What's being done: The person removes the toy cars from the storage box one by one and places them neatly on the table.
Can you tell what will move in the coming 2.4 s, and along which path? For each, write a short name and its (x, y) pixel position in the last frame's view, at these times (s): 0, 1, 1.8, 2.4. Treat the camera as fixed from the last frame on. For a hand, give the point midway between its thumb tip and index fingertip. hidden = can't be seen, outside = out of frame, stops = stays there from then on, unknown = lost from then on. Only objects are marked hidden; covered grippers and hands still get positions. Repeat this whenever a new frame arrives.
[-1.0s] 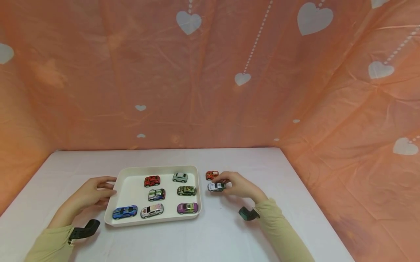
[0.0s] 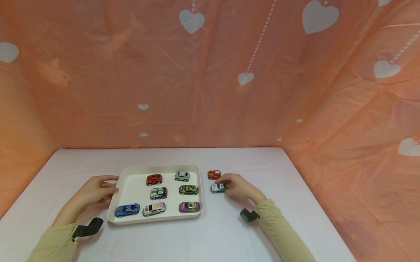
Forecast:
right hand: (219, 188) (217, 189) (215, 184) (204, 181)

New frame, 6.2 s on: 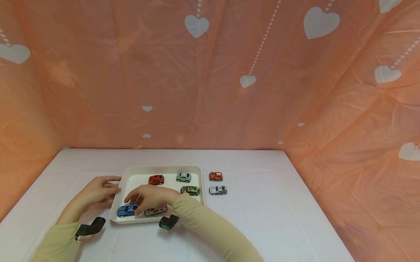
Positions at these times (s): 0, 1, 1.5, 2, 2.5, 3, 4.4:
blue toy car: (129, 210) (130, 211) (132, 211) (130, 212) (137, 203) (159, 196) (216, 194)
right hand: (127, 210) (128, 211) (130, 211) (130, 212) (136, 204) (158, 197) (215, 195)

